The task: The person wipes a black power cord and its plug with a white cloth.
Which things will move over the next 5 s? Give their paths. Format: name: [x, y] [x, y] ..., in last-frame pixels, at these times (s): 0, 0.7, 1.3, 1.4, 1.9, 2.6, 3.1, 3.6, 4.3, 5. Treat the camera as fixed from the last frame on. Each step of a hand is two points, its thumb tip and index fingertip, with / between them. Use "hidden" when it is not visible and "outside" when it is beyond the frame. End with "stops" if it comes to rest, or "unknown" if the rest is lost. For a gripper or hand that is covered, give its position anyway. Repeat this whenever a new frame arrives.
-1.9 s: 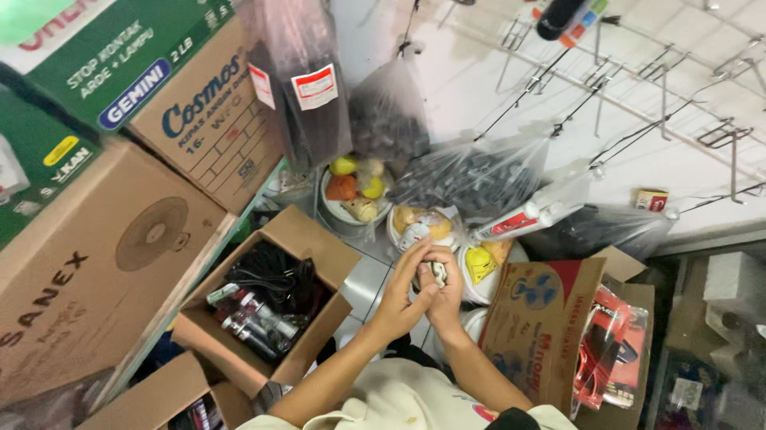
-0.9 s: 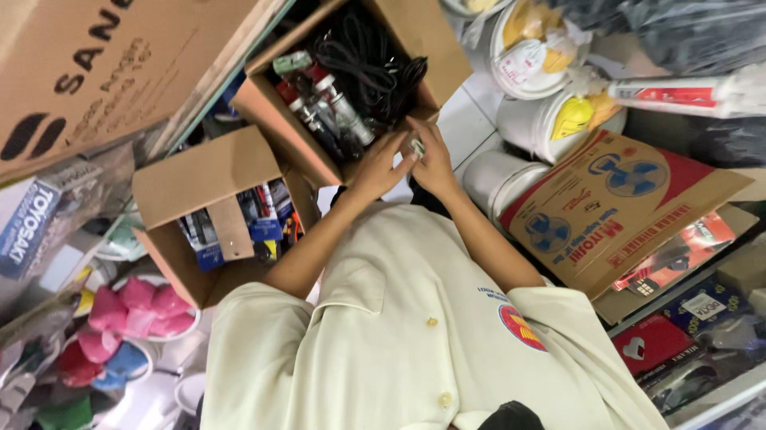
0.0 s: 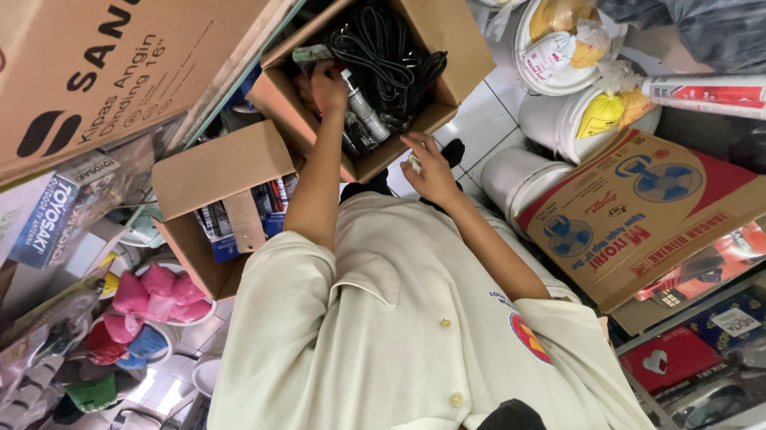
white cloth: [414, 161] [468, 123] [488, 113] [485, 102] [490, 126] [537, 158] [481, 155] [497, 129] [480, 146] [503, 165]
black plug in clear packet with green-white header: [314, 62] [423, 107] [444, 94] [440, 97] [442, 89] [450, 106] [437, 88] [450, 127] [449, 162] [467, 121]
left hand: [334, 57]/[332, 48] [437, 133]/[406, 74] [459, 89]/[479, 84] [457, 97]/[477, 88] [434, 75]/[462, 74] [452, 71]/[496, 74] [474, 108]/[459, 67] [462, 107]/[483, 116] [475, 136]/[486, 130] [488, 105]/[527, 95]
right hand: [403, 165]/[403, 137] [455, 104]/[455, 110] [477, 138]/[480, 113] [476, 129]/[477, 106] [491, 143]/[491, 113] [538, 152]/[552, 127] [466, 167]/[486, 128] [499, 144]/[499, 120] [498, 165]/[487, 147] [507, 182]/[511, 169]

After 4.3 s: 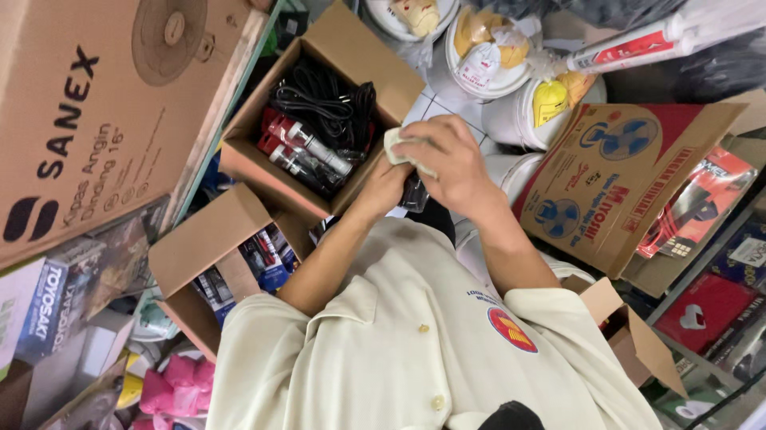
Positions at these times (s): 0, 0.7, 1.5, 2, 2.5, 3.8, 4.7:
white cloth: [402, 148] [428, 159] [506, 178] [598, 131] outside hidden outside
black plug in clear packet with green-white header: [413, 185] [414, 143] [471, 137] [567, 88] outside hidden hidden
left hand: [412, 149]/[422, 142] [401, 115]/[435, 102] [460, 130]/[461, 73] [547, 99]/[581, 56] outside unknown
right hand: [425, 161]/[405, 145] [439, 174]/[434, 160] [496, 175]/[499, 128] [591, 129]/[607, 74] outside unknown

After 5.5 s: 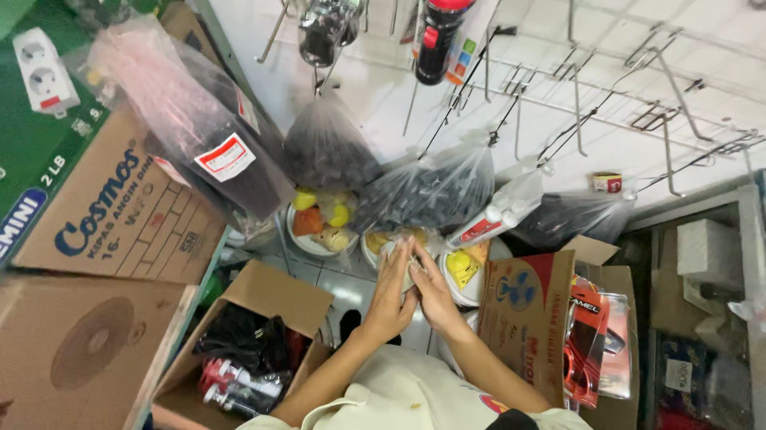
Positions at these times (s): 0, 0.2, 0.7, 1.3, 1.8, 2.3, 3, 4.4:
white cloth: [407, 270] [392, 298] [331, 372] outside outside outside outside [532, 395]
black plug in clear packet with green-white header: hidden hidden hidden hidden hidden hidden outside [481, 361]
left hand: [414, 287]/[402, 244] [399, 318]/[377, 275] [330, 389]/[321, 355] outside outside outside/[204, 423] outside/[308, 418] [476, 348]/[492, 338]
right hand: [414, 266]/[411, 242] [390, 290]/[381, 277] [332, 379]/[327, 350] outside outside outside outside/[320, 426] [531, 378]/[528, 368]

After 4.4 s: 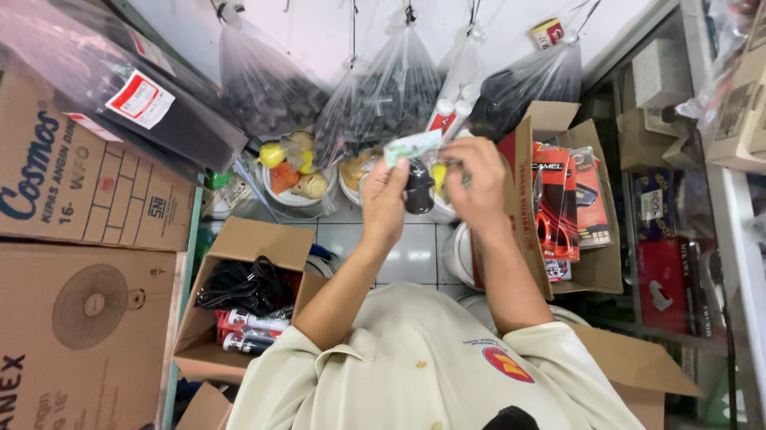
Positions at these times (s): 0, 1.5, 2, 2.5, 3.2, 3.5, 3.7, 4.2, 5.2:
white cloth: [461, 176] [416, 180] [433, 179] [454, 158] [436, 158] [417, 189] [429, 179] [434, 212] [392, 167]
black plug in clear packet with green-white header: [415, 171] [403, 162] [381, 149] [383, 179] [376, 180] [384, 178] [382, 174] [372, 176] [385, 187]
left hand: [406, 159]/[420, 148] [389, 158]/[368, 125] [362, 150]/[386, 138] [370, 167]/[387, 156] [358, 175]/[376, 161] [365, 172]/[382, 163] [366, 169]/[385, 159] [348, 159]/[375, 145] [379, 177]/[398, 171]
right hand: [458, 162]/[450, 151] [397, 181]/[403, 149] [428, 175]/[435, 158] [458, 154]/[458, 137] [436, 149]/[440, 139] [417, 174]/[418, 165] [428, 176]/[430, 170] [435, 205]/[429, 170] [398, 182]/[396, 176]

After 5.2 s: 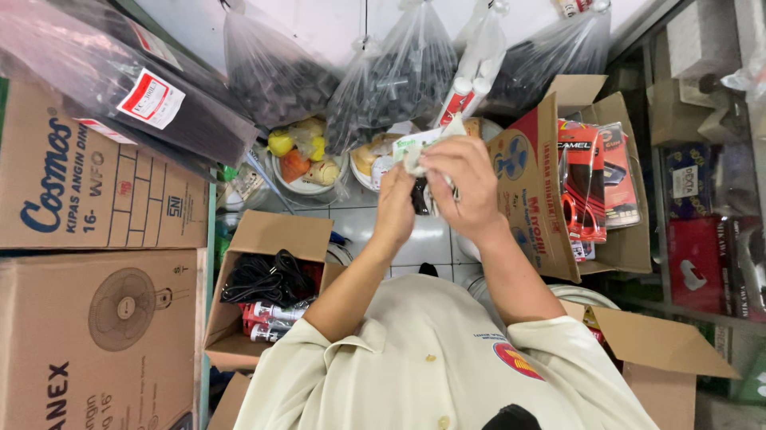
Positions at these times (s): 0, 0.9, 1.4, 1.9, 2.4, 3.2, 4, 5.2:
white cloth: [429, 153] [464, 210] [427, 171] [350, 96] outside outside [235, 13] [339, 288]
black plug in clear packet with green-white header: [416, 173] [413, 172] [377, 137] [299, 62] outside outside outside hidden
left hand: [411, 162]/[430, 156] [395, 163]/[426, 138] [356, 155]/[334, 102] [276, 88]/[265, 38] outside outside [244, 57]/[222, 8] [338, 290]/[308, 261]
right hand: [435, 169]/[434, 162] [457, 210]/[443, 176] [424, 167]/[410, 115] [343, 102]/[324, 32] outside outside [240, 35]/[227, 11] [324, 290]/[322, 279]

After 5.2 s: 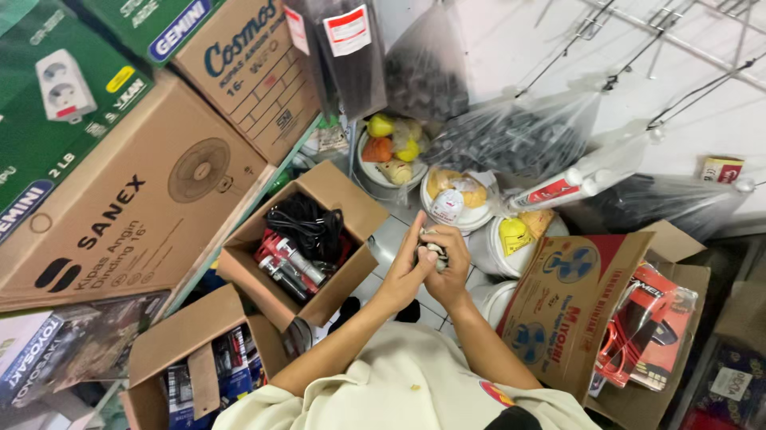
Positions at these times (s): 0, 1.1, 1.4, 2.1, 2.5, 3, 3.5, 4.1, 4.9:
white cloth: [434, 253] [326, 277] [332, 275] [352, 266] [346, 281] [379, 230] [377, 224] [370, 231] [368, 255]
black plug in clear packet with green-white header: hidden hidden hidden [311, 251] [332, 247] [341, 243] [347, 244] [357, 235] [353, 223]
left hand: [432, 255]/[420, 216] [320, 285]/[309, 271] [322, 275]/[316, 260] [304, 262]/[305, 249] [321, 243]/[313, 220] [334, 236]/[347, 240] [341, 237]/[355, 245] [347, 234]/[362, 233] [361, 226]/[366, 220]
right hand: [420, 247]/[427, 236] [325, 282]/[321, 261] [329, 280]/[325, 257] [345, 262]/[349, 247] [337, 267]/[334, 255] [373, 235]/[386, 220] [373, 226]/[377, 212] [373, 234]/[373, 223] [362, 265]/[367, 235]

